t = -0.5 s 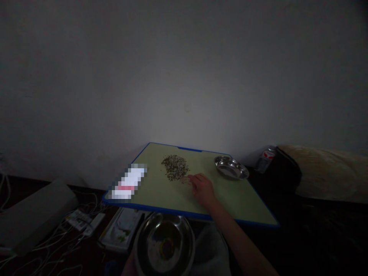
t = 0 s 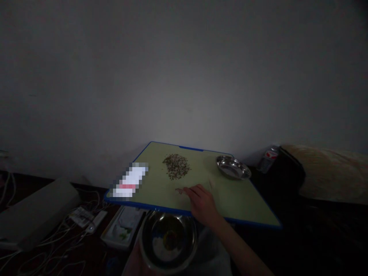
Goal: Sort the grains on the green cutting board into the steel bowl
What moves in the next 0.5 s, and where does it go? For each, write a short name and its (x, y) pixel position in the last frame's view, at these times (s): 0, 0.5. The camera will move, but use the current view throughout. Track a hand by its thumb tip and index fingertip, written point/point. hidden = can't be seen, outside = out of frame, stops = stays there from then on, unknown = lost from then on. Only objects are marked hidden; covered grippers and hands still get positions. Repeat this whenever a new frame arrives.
clear plastic protractor scraper: (182, 191) (177, 208)
right hand: (192, 198)/(181, 191) (190, 216)/(176, 206)

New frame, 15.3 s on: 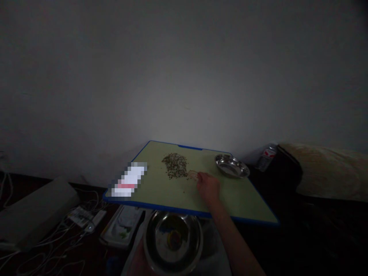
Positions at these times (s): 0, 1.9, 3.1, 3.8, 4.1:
left hand: (149, 224)/(165, 224) (147, 224)/(166, 225) (146, 230)/(167, 221) (168, 251)/(169, 221) (150, 233)/(166, 220)

